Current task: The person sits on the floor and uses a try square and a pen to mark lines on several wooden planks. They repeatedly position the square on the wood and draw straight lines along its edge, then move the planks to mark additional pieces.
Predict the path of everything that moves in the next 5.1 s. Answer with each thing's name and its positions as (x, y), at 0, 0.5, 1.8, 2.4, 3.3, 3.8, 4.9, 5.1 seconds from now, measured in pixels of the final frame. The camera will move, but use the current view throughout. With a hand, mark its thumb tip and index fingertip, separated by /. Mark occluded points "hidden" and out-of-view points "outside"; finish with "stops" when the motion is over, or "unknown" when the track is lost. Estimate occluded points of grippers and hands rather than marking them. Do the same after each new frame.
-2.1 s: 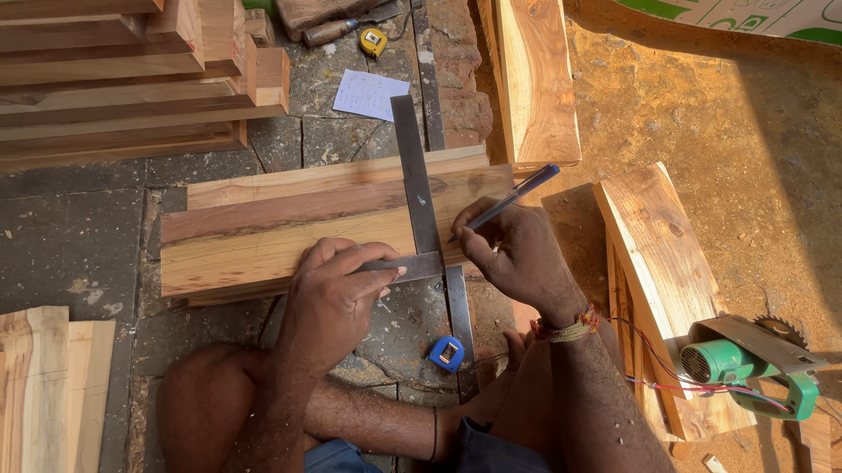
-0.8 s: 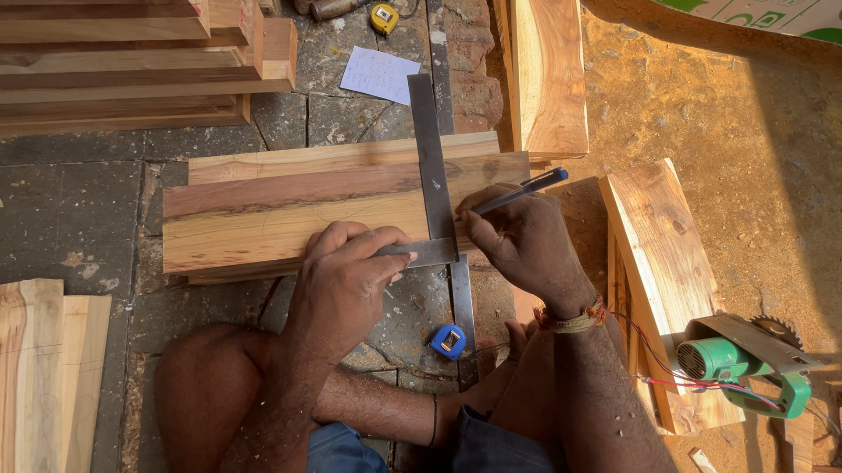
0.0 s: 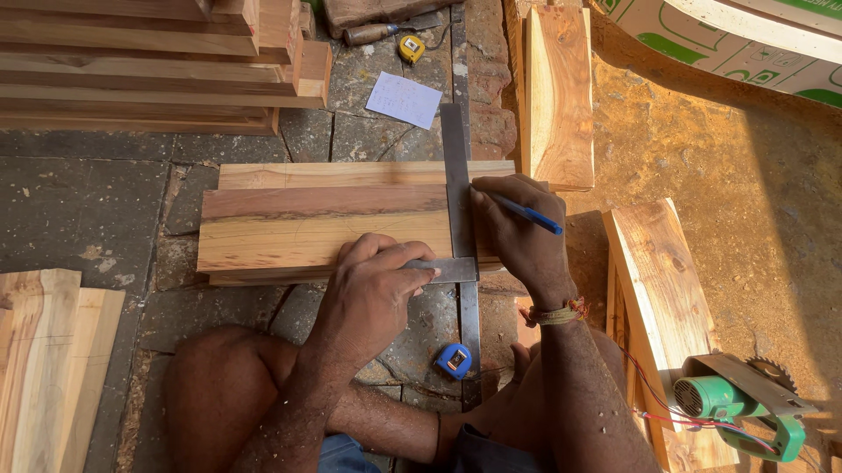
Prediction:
steel try square: (459, 218) (416, 200) (306, 202) (305, 183) (314, 174) (306, 166) (304, 198) (304, 201)
blue ballpoint pen: (518, 210) (540, 300) (466, 237) (307, 188) (287, 200) (289, 172) (321, 141) (311, 159)
left hand: (416, 282)/(434, 278) (399, 281)/(391, 247) (392, 269)/(397, 267) (395, 268)/(398, 270) (407, 264)/(406, 270) (409, 267)/(402, 277) (398, 265)/(391, 272) (394, 266)/(389, 270)
right hand: (481, 195)/(481, 187) (487, 266)/(487, 239) (418, 222)/(416, 205) (289, 232)/(304, 234) (278, 250)/(296, 241) (280, 214)/(293, 208) (297, 178)/(304, 179) (293, 195)/(300, 197)

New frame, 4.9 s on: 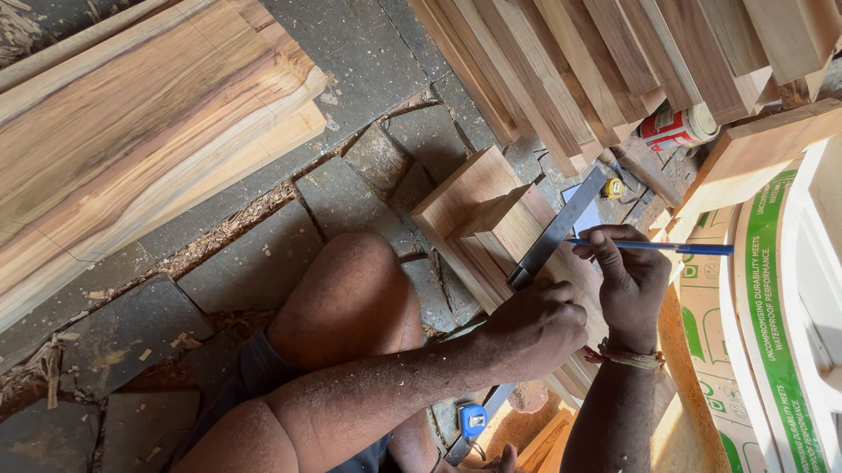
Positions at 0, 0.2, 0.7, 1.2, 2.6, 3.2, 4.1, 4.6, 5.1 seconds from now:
steel try square: (553, 234) (549, 235) (565, 219) (568, 217) (554, 237) (580, 226) (597, 245) (620, 222) (619, 225)
blue ballpoint pen: (651, 246) (631, 245) (590, 236) (587, 235) (673, 296) (663, 318) (710, 405) (663, 245) (653, 242)
left hand: (569, 345)/(556, 342) (565, 342)/(555, 338) (559, 334)/(543, 334) (555, 335)/(539, 331) (563, 328)/(542, 336) (580, 323)/(572, 331) (615, 361)/(590, 359) (603, 372)/(592, 358) (606, 367)/(589, 358)
right hand: (597, 236)/(588, 236) (581, 240)/(572, 241) (541, 247)/(536, 250) (537, 249)/(534, 251) (607, 268)/(606, 247) (601, 338)/(624, 293) (690, 352)/(688, 331) (613, 249)/(596, 258) (599, 253)/(586, 267)

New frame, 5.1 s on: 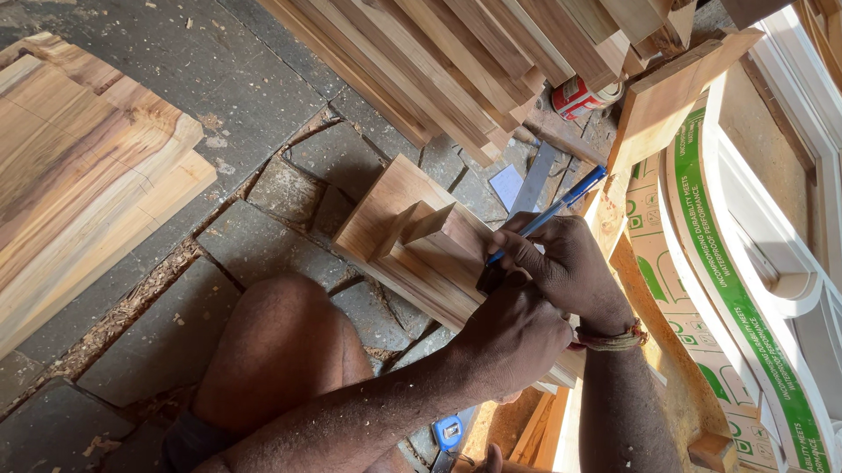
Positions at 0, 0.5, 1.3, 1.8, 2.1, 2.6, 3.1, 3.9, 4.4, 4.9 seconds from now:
steel try square: (525, 201) (520, 199) (494, 224) (504, 202) (503, 201) (506, 198) (525, 258) (553, 262) (606, 317) (610, 315)
blue ballpoint pen: (547, 214) (545, 208) (562, 209) (526, 212) (523, 215) (523, 210) (632, 228) (677, 364) (676, 354) (667, 349)
left hand: (547, 343)/(530, 339) (554, 340)/(531, 336) (532, 335)/(512, 338) (544, 337)/(518, 335) (537, 334)/(517, 333) (541, 332)/(524, 335) (580, 344)/(601, 333) (497, 279)/(521, 247) (550, 350)/(567, 335) (552, 347)/(578, 338)
right hand: (500, 239)/(496, 254) (497, 232)/(493, 236) (508, 227)/(498, 233) (479, 237)/(477, 247) (474, 240)/(473, 248) (475, 238)/(475, 241) (571, 229)/(563, 228) (639, 341)/(628, 331) (643, 342)/(618, 342) (633, 347)/(617, 345)

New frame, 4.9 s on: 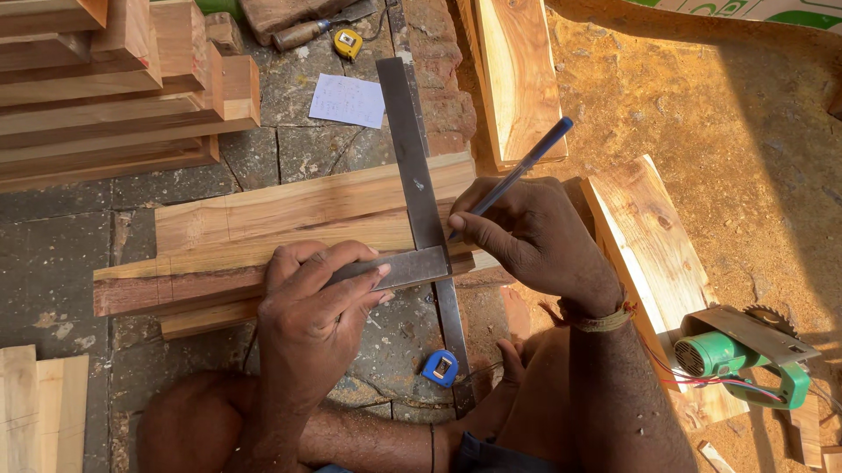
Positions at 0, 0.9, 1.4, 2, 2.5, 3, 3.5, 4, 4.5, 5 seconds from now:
steel try square: (421, 201) (421, 204) (422, 203) (421, 201) (425, 198) (424, 202) (422, 211) (313, 212) outside outside
blue ballpoint pen: (512, 177) (498, 153) (532, 152) (505, 174) (506, 181) (506, 165) (517, 233) (516, 312) (147, 291) (269, 471)
wooden plank with dark reddish stripe: (292, 271) (292, 271) (292, 271) (292, 271) (292, 271) (292, 271) (292, 271) (292, 271) (339, 234) (305, 279)
left hand: (382, 290)/(385, 269) (383, 292)/(385, 271) (385, 293)/(388, 271) (387, 294)/(387, 269) (390, 292)/(390, 270) (390, 293)/(389, 270) (389, 295)/(386, 270) (291, 301)/(271, 288) outside outside
right hand: (457, 220)/(460, 220) (442, 187)/(445, 187) (470, 191)/(469, 202) (451, 221)/(455, 221) (453, 225)/(454, 224) (451, 190)/(452, 190) (451, 235)/(452, 226) (451, 267)/(437, 244) (88, 315)/(107, 226) (223, 469)/(222, 448)

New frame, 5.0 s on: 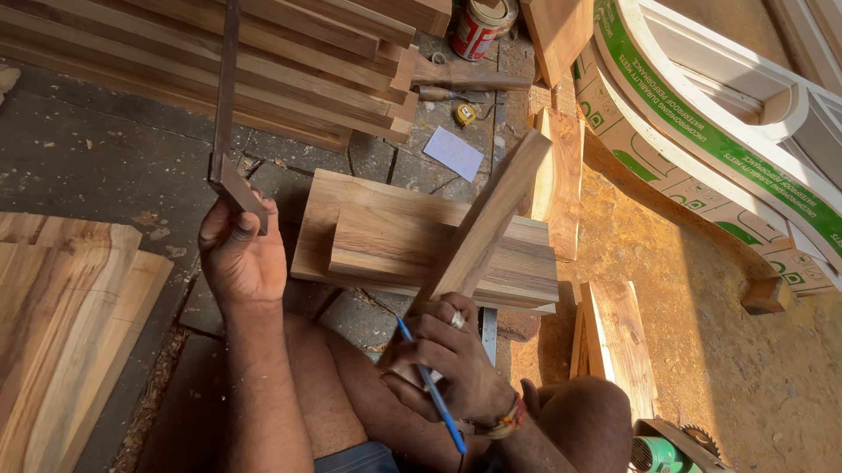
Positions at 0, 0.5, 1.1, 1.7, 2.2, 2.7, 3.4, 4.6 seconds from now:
steel try square: (221, 138) (277, 159) (481, 216) (522, 272) (477, 249) (497, 278) (503, 280) (506, 295)
blue ballpoint pen: (430, 385) (600, 368) (626, 295) (585, 298) (611, 306) (628, 326) (586, 281) (569, 286)
wooden plank with dark reddish stripe: (471, 258) (468, 238) (457, 276) (428, 271) stops
left hand: (247, 218)/(234, 193) (281, 244)/(261, 217) (429, 295)/(426, 269) (477, 319)/(480, 300) (442, 187)/(441, 181) (479, 247)/(478, 213) (478, 243)/(478, 215) (481, 252)/(486, 224)
right hand: (386, 376)/(399, 356) (550, 344)/(575, 313) (596, 267)/(602, 251) (561, 264)/(562, 253) (587, 274)/(587, 258) (601, 283)/(595, 261) (543, 294)/(538, 297) (529, 300)/(530, 299)

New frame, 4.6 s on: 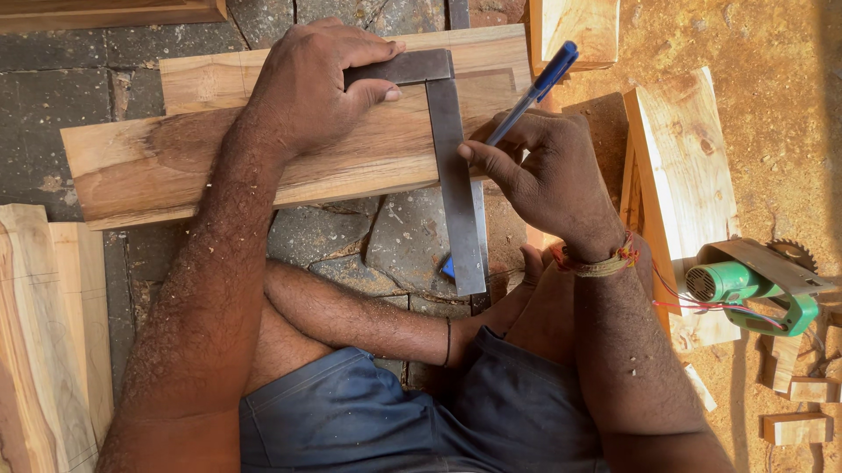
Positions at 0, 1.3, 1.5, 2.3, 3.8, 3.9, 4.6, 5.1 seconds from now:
steel try square: (450, 147) (446, 149) (438, 144) (348, 150) (280, 42) (293, 45) (274, 47) (242, 65)
blue ballpoint pen: (521, 108) (582, 185) (559, 182) (537, 164) (514, 187) (461, 221) (483, 150) (465, 162)
wooden plank with dark reddish stripe: (292, 150) (292, 150) (292, 150) (279, 163) (282, 102) (282, 102) (325, 81) (328, 76)
left hand: (397, 95)/(393, 48) (393, 94)/(389, 50) (384, 89)/(382, 44) (272, 147)/(236, 106) (315, 147)/(315, 100) (334, 147)/(330, 103) (376, 134)/(367, 145) (352, 137)/(347, 158)
right hand: (465, 147)/(471, 144) (508, 171)/(508, 153) (511, 147)/(515, 104) (490, 183)/(517, 88) (448, 181)/(468, 110) (414, 218)/(418, 159) (420, 148)/(423, 125) (407, 141)/(410, 119)

